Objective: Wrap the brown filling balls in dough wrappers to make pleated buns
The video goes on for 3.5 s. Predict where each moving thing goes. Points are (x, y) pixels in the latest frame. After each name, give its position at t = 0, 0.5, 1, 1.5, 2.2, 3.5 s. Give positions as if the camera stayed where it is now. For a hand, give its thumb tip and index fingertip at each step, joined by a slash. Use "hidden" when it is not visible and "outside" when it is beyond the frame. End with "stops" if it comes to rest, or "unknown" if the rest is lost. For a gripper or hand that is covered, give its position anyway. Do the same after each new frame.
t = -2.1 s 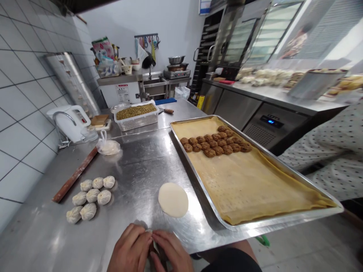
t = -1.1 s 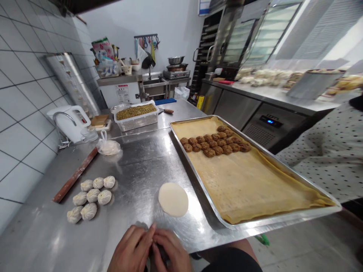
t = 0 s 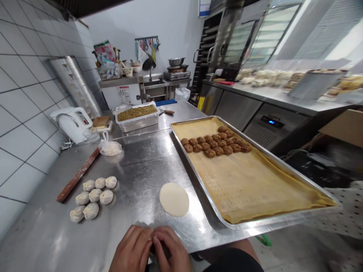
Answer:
pleated white bun: (152, 251) (152, 254) (152, 251) (153, 251) (154, 251) outside
left hand: (149, 241)/(155, 237) (150, 243)/(158, 236) (148, 242)/(156, 242) (150, 244)/(156, 236) (150, 246)/(155, 246) (150, 262)/(159, 264)
right hand: (157, 239)/(151, 238) (158, 244)/(150, 237) (159, 253)/(150, 238) (157, 244)/(150, 239) (158, 242)/(153, 246) (167, 242)/(155, 249)

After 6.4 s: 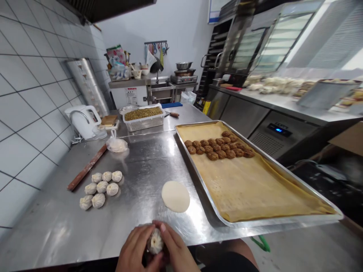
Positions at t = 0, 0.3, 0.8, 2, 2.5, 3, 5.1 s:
pleated white bun: (155, 241) (111, 203) stops
white dough wrapper: (176, 196) (171, 195) (155, 224) (156, 237) (160, 232) (158, 236) hidden
left hand: (157, 249)/(154, 227) (113, 204)/(108, 197) (143, 227)/(145, 216) (145, 233)/(149, 223) unknown
right hand: (162, 223)/(154, 225) (177, 190)/(182, 182) (160, 211)/(155, 212) (160, 213)/(148, 222) (163, 221)/(158, 215) (162, 211)/(160, 205) unknown

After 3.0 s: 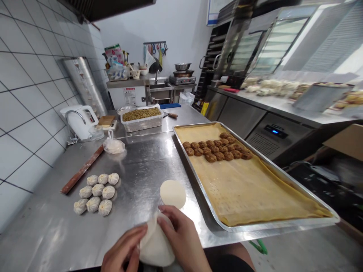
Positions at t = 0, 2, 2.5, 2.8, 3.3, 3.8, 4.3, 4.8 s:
white dough wrapper: (154, 243) hidden hidden (154, 226) (149, 223) (147, 222) (152, 232) (151, 242)
brown filling ball: (210, 158) hidden (201, 193) (181, 206) (150, 226) (149, 232) (151, 235) (152, 234)

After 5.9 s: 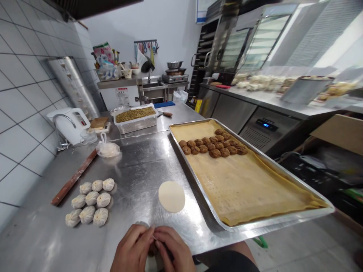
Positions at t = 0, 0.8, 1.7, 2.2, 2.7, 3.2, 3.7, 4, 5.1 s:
white dough wrapper: (154, 255) (157, 254) (159, 255) (157, 261) (156, 259) (159, 252) (159, 253) (160, 253) (167, 264)
left hand: (150, 239)/(157, 233) (151, 242)/(156, 234) (153, 241)/(159, 241) (155, 243)/(161, 237) (154, 246)/(160, 239) (154, 247)/(160, 246) (155, 249)/(162, 243) (155, 250)/(160, 250) (164, 265)/(163, 237)
right hand: (159, 240)/(152, 238) (160, 242)/(157, 236) (162, 238)/(158, 242) (162, 242)/(156, 242) (161, 247)/(155, 241) (163, 244)/(159, 245) (163, 245)/(158, 246) (164, 243)/(160, 247) (173, 236)/(154, 250)

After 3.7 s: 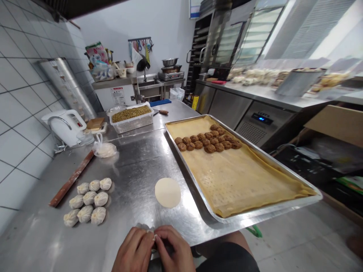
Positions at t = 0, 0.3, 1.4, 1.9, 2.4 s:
white dough wrapper: (154, 246) (155, 246) (161, 255) (163, 266) (167, 267)
left hand: (150, 243)/(157, 236) (151, 243)/(155, 244) (158, 257)/(157, 231) (151, 261)/(148, 269) (148, 261)/(158, 255)
right hand: (159, 238)/(153, 240) (159, 237)/(155, 241) (166, 229)/(149, 243) (169, 236)/(153, 246) (172, 235)/(156, 245)

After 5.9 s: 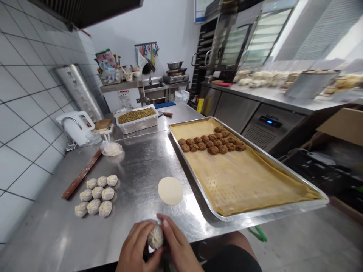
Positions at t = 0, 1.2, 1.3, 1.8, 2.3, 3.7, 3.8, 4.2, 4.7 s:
white dough wrapper: (155, 236) (121, 178) stops
white dough wrapper: (171, 190) (154, 239) (153, 236) (155, 240) (153, 238) (147, 219) (146, 219) (147, 220) (150, 233)
left hand: (156, 241)/(153, 222) (145, 213)/(149, 218) (143, 212)/(146, 218) (147, 218)/(148, 231) (144, 215)/(148, 221) (154, 227)/(156, 229) (155, 227)/(157, 231) (152, 226)/(154, 235) (146, 222)/(147, 216)

